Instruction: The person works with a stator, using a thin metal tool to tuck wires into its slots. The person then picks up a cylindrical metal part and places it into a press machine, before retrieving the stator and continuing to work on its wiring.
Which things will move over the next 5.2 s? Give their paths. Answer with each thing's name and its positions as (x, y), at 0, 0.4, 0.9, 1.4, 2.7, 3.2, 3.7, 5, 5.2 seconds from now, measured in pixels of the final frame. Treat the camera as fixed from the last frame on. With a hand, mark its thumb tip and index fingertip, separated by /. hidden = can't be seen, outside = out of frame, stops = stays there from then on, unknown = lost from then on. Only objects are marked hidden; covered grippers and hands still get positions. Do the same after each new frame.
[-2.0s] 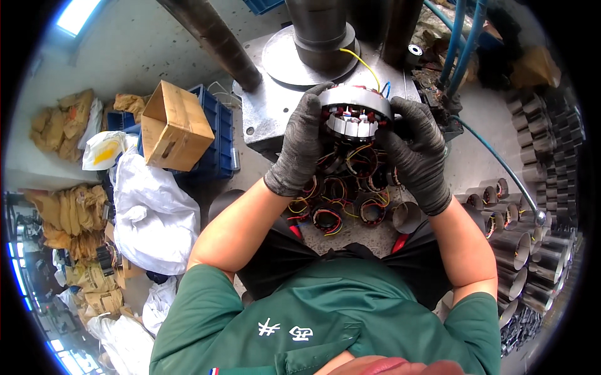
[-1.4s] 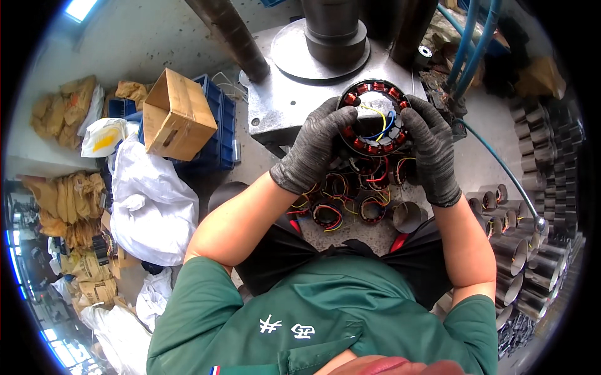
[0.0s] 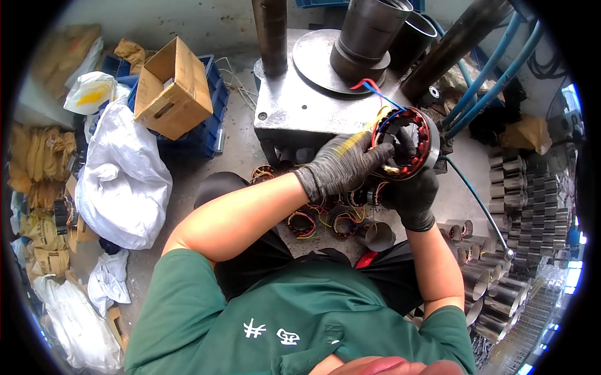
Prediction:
copper-wound stator with coloured wires: (405, 143) (407, 146) (400, 167) (399, 163) (390, 156) (397, 154) (397, 158) (423, 100) (424, 9)
left hand: (390, 148)/(376, 143) (395, 143)/(400, 124) (395, 162)/(396, 153) (382, 162)/(390, 152) (371, 153)/(386, 140) (369, 157)/(392, 135) (365, 165)/(385, 121) (385, 122)/(399, 90) (393, 34)/(396, 5)
right hand: (386, 168)/(397, 133) (449, 155)/(405, 128) (396, 203)/(387, 168) (384, 184)/(388, 152) (405, 195)/(415, 134) (406, 182)/(422, 131) (401, 171)/(415, 136) (440, 140)/(419, 123) (429, 140)/(409, 125)

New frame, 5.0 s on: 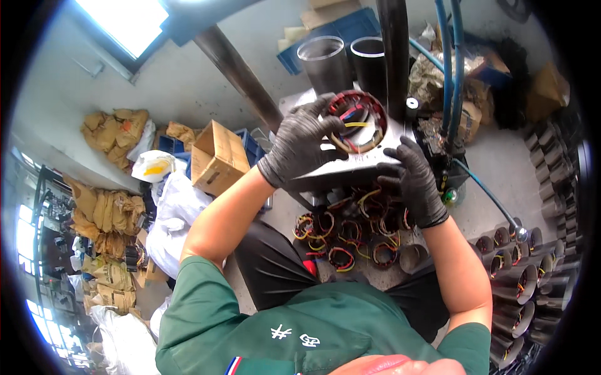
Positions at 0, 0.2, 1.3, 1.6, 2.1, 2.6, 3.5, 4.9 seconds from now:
copper-wound stator with coloured wires: (355, 122) (330, 50) (321, 37) (320, 37) hidden hidden (319, 40) hidden
shiny steel motor sleeve: (413, 258) (413, 258) (413, 258) (413, 258) (413, 258) (413, 258) (395, 216) (308, 16)
blue press lever with chrome knob: (488, 192) (488, 192) (488, 192) (488, 192) (488, 192) (488, 192) (492, 173) (477, 156)
left hand: (346, 151)/(344, 122) (331, 79)/(319, 56) (329, 53)/(314, 45) (327, 52)/(311, 43) (320, 46)/(317, 34) (393, 245)/(412, 232) (374, 216)/(370, 206) outside/(284, 5)
right hand: (404, 146)/(399, 138) (398, 150)/(390, 144) (370, 176)/(368, 163) (371, 177)/(368, 165) (416, 157)/(408, 143) (465, 213)/(469, 186) (520, 180)/(539, 172) (519, 128)/(539, 133)

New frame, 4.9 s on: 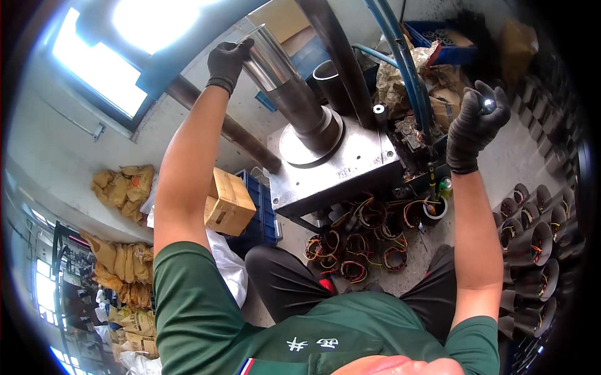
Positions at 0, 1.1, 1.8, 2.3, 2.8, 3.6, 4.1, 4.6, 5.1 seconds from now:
shiny steel motor sleeve: (266, 59) (268, 61) (270, 59) (284, 51) (281, 51) (283, 51) (273, 53) (269, 61) (269, 61)
blue press lever with chrome knob: (445, 137) (460, 135) (461, 157) (446, 165) (446, 165) (446, 165) (446, 165) (458, 188) (461, 189)
left hand: (252, 41)/(246, 54) (257, 44)/(244, 52) (267, 42)/(248, 44) (288, 83)/(277, 80) (304, 80)/(280, 70) (298, 81)/(280, 74) (301, 90)/(277, 84) (310, 147)/(292, 136) (324, 153)/(309, 132)
right hand: (472, 93)/(496, 88) (484, 109)/(498, 102) (484, 151)/(477, 124) (447, 165)/(434, 136) (252, 34)/(237, 26) (262, 26)/(252, 19) (455, 156)/(441, 136) (474, 242)/(473, 238) (478, 236)/(485, 236)

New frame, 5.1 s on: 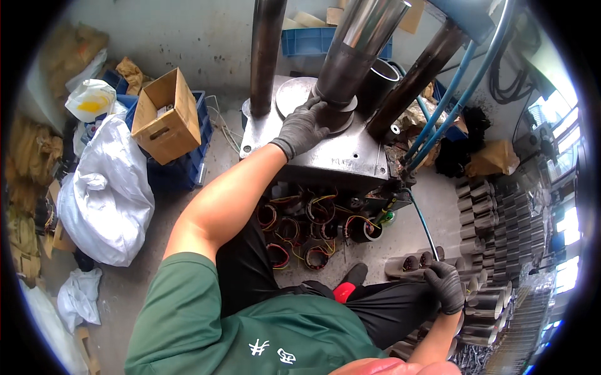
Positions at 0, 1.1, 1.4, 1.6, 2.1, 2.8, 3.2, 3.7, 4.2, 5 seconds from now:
blue press lever with chrome knob: (426, 231) (430, 220) (430, 221) (430, 221) (439, 213) (427, 223) stops
left hand: (325, 130)/(322, 101) (327, 127)/(329, 98) (328, 130)/(332, 99) (330, 130)/(333, 101) stops
right hand: (427, 272)/(430, 273) (446, 262)/(440, 256) (444, 263)/(438, 259) (444, 264)/(439, 258) (469, 228)/(466, 223) (435, 266)/(433, 259) (430, 274)/(429, 272) (442, 267)/(437, 260) (429, 272)/(431, 272) (431, 270)/(432, 271)

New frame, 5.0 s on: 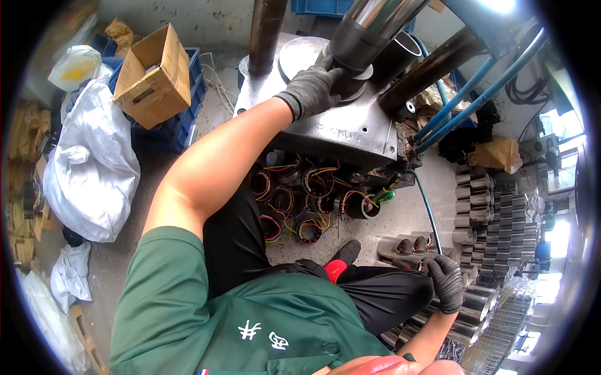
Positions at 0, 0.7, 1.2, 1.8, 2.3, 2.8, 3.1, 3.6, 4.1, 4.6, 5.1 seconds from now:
blue press lever with chrome knob: (430, 214) (434, 211) (434, 209) (434, 210) (435, 209) (435, 208) (435, 207) (462, 193) (467, 169) stops
left hand: (335, 98)/(343, 70) (336, 97)/(343, 70) (337, 96)/(343, 70) (338, 97)/(345, 70) (337, 97)/(343, 69) (337, 97)/(344, 70) (338, 96)/(346, 69) (340, 97)/(347, 69) (303, 96)/(302, 77) (315, 138)/(315, 106) (338, 174)/(360, 152)
right hand: (429, 265)/(429, 265) (441, 260)/(436, 252) (445, 257)/(439, 248) (444, 258)/(439, 248) (446, 257)/(442, 247) (444, 258)/(440, 247) (451, 251)/(448, 241) (518, 196)/(517, 186) (519, 145)/(520, 134) (513, 136)/(513, 135) (512, 139)/(512, 139)

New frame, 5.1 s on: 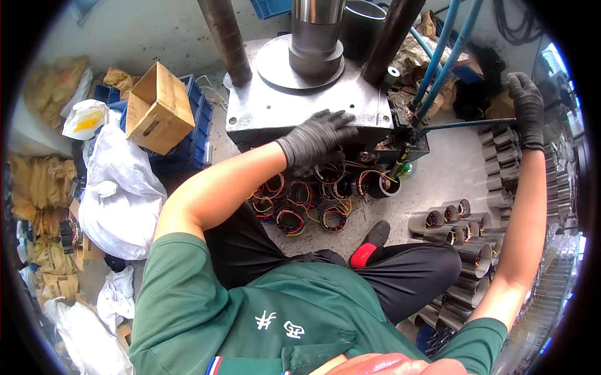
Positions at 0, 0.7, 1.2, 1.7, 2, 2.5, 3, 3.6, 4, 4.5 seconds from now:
shiny steel motor sleeve: (318, 9) (318, 9) (318, 9) (318, 9) outside (364, 17) (360, 160) (347, 139) (353, 152) (371, 160)
dark steel guide cylinder: (316, 37) (316, 37) (316, 37) (316, 37) (327, 37) (324, 35) (335, 100) (312, 83) (324, 91) (329, 98)
blue press lever with chrome knob: (471, 123) (476, 129) (464, 161) (458, 169) stops
left hand: (339, 156)/(354, 129) (333, 116)/(327, 98) (304, 109)/(304, 98) (321, 119)/(320, 113) (343, 171)/(360, 158) (338, 119)/(332, 110) (316, 81)/(313, 73) (335, 71)/(331, 62) (353, 66)/(340, 60) (354, 69)/(341, 63)
right hand: (509, 74)/(510, 76) (513, 85)/(514, 89) (505, 166)/(506, 158) (401, 42)/(400, 22) outside (348, 40)/(339, 36) (384, 169)/(368, 150) (374, 153)/(359, 149) (384, 168)/(362, 148) (378, 188)/(358, 174)

